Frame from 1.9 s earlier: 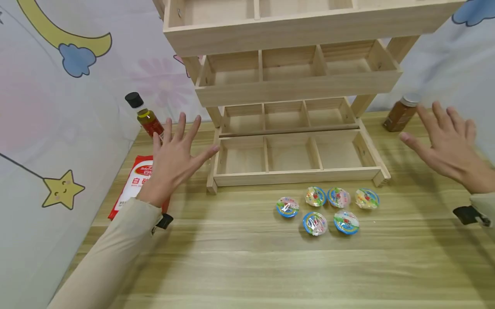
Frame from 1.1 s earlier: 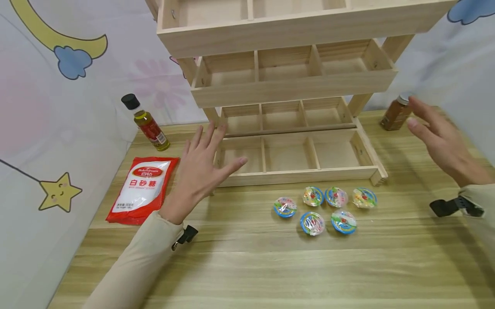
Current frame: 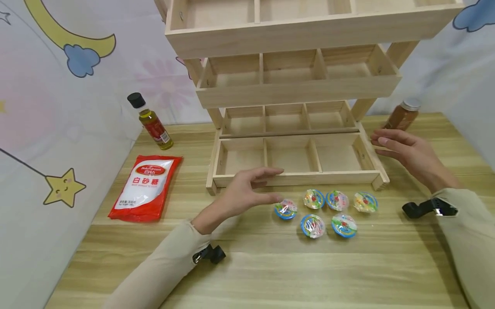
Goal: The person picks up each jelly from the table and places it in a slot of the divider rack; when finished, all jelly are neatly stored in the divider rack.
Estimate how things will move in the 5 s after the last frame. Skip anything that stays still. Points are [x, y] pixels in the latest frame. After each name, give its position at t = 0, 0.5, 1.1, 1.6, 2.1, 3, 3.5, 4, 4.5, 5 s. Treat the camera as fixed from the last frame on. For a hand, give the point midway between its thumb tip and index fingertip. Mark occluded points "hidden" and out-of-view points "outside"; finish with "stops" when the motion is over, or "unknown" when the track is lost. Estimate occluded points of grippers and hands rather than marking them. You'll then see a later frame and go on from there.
pink jelly cup with blue-rimmed lid: [285, 209] [285, 209] [286, 209] [286, 209] [286, 209] [297, 193] [321, 177] [337, 159] [348, 151] [348, 148]
left hand: [278, 184] [283, 196] [283, 203] [284, 208] [284, 208] [295, 194] [318, 178] [334, 159] [345, 150] [346, 148]
right hand: [371, 138] [366, 144] stops

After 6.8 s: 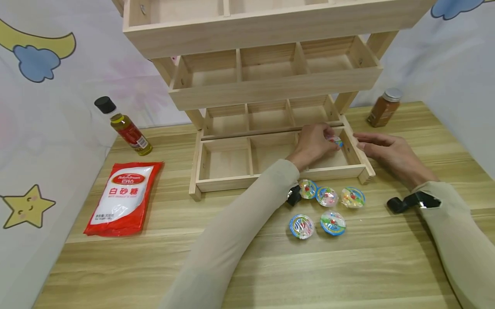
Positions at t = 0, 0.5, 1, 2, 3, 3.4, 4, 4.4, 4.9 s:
yellow jelly cup with blue-rimmed lid: [306, 189] [306, 189] [306, 189] [306, 189] [306, 189] [305, 198] [303, 199] [301, 199] [299, 199]
left hand: [330, 141] [331, 141] [324, 138] [310, 172] [303, 184] [304, 186] [306, 192] stops

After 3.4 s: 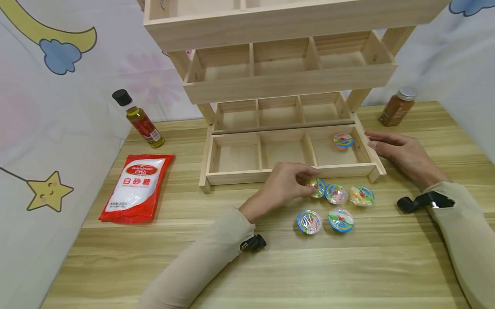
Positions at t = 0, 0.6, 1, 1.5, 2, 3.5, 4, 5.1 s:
yellow jelly cup with blue-rimmed lid: [316, 187] [315, 189] [314, 189] [312, 188] [320, 178] [345, 146] [346, 149] [348, 155]
left hand: [313, 182] [314, 189] [312, 190] [311, 189] [317, 179] [342, 145] [343, 148] [344, 154]

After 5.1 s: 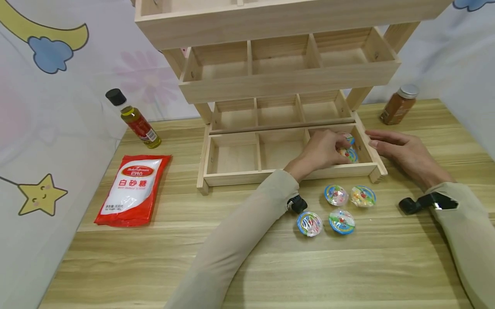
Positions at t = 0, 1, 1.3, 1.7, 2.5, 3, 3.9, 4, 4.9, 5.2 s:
pink jelly cup with blue-rimmed lid: [309, 224] [309, 224] [309, 224] [309, 224] [309, 224] [310, 224] [310, 222] [310, 221] [316, 171] [311, 158]
left hand: [344, 154] [340, 153] [334, 154] [321, 189] [306, 218] [306, 222] [307, 222] [306, 221] [312, 173] [308, 160]

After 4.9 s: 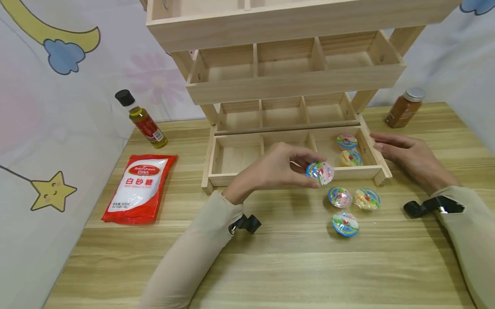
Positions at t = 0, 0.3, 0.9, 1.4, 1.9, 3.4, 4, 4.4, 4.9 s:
pink jelly cup with blue-rimmed lid: [319, 173] [315, 159] [306, 147] [301, 142] stops
left hand: [315, 174] [312, 161] [304, 149] [299, 144] [296, 146] [299, 142] [333, 180] [338, 190] [336, 193]

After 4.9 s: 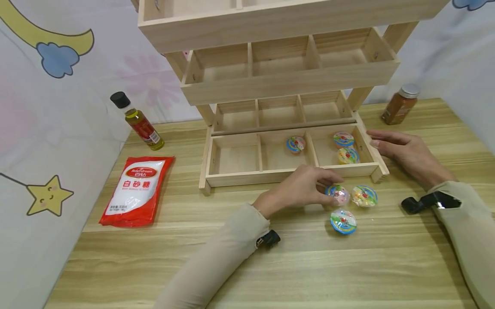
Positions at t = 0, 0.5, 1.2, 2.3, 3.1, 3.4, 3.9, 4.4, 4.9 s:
pink jelly cup with blue-rimmed lid: [337, 195] [337, 195] [336, 193] [323, 154] [303, 151] [300, 154] [297, 158] stops
left hand: [334, 192] [332, 194] [331, 192] [316, 157] [299, 152] [296, 154] [293, 156] stops

